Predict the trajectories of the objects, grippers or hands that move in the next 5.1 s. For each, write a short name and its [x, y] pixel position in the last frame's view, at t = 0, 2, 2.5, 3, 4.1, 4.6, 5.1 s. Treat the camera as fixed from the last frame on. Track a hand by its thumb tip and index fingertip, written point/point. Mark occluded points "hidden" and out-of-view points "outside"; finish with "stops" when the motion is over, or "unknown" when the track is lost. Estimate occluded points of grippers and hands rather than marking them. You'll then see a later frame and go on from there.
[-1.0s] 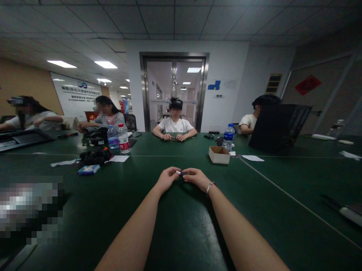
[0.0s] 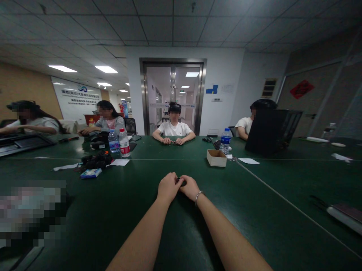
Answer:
small black cylindrical part with silver metal end: [179, 180] [135, 201] [170, 175] [169, 173] [175, 171] stops
left hand: [182, 179]/[177, 182] [135, 206]/[137, 202] [176, 176]/[173, 175] [174, 174]/[174, 173] [174, 167]/[173, 172] [172, 165]/[171, 176] [173, 167]/[172, 172]

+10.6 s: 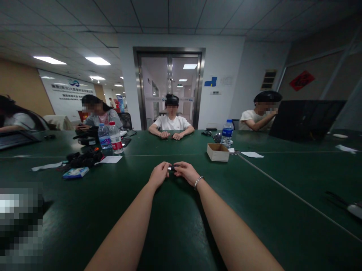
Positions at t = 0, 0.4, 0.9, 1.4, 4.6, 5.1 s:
small black cylindrical part with silver metal end: [172, 168] [172, 168] [173, 167] [172, 168] [242, 211] [205, 186]
right hand: [174, 169]/[174, 166] [174, 169]/[175, 165] [175, 168]/[175, 165] [173, 169]/[175, 165] [237, 217]/[234, 215] [202, 191]/[201, 190]

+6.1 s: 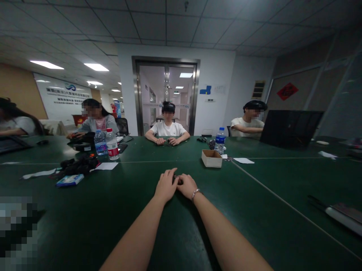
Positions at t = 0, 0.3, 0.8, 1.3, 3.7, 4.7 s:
small black cylindrical part with silver metal end: [180, 181] [177, 181] [174, 177] [173, 175] [164, 173] [174, 176]
left hand: [177, 178]/[177, 169] [175, 178]/[177, 175] [175, 176]/[173, 175] [171, 173]/[171, 172] [172, 174]/[170, 172] [175, 174]/[173, 175]
right hand: [175, 185]/[177, 185] [173, 185]/[174, 183] [173, 181]/[173, 177] [175, 177]/[175, 171] [162, 169]/[158, 169] [177, 177]/[177, 173]

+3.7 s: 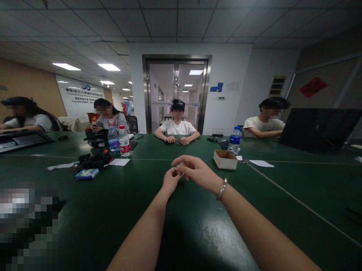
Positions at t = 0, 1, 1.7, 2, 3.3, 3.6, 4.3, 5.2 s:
small black cylindrical part with silver metal end: [176, 172] [186, 175] [186, 175] [187, 174] [183, 172] stops
left hand: [184, 173]/[182, 171] [187, 173]/[184, 175] [186, 174]/[185, 173] [186, 174]/[184, 170] [179, 167]/[179, 179] [182, 170]/[181, 176] [183, 172]/[182, 174] [183, 174]/[181, 171]
right hand: [177, 169]/[173, 168] [190, 177]/[189, 173] [190, 176]/[189, 173] [190, 175]/[189, 173] [185, 174]/[185, 169] [187, 173]/[187, 171] stops

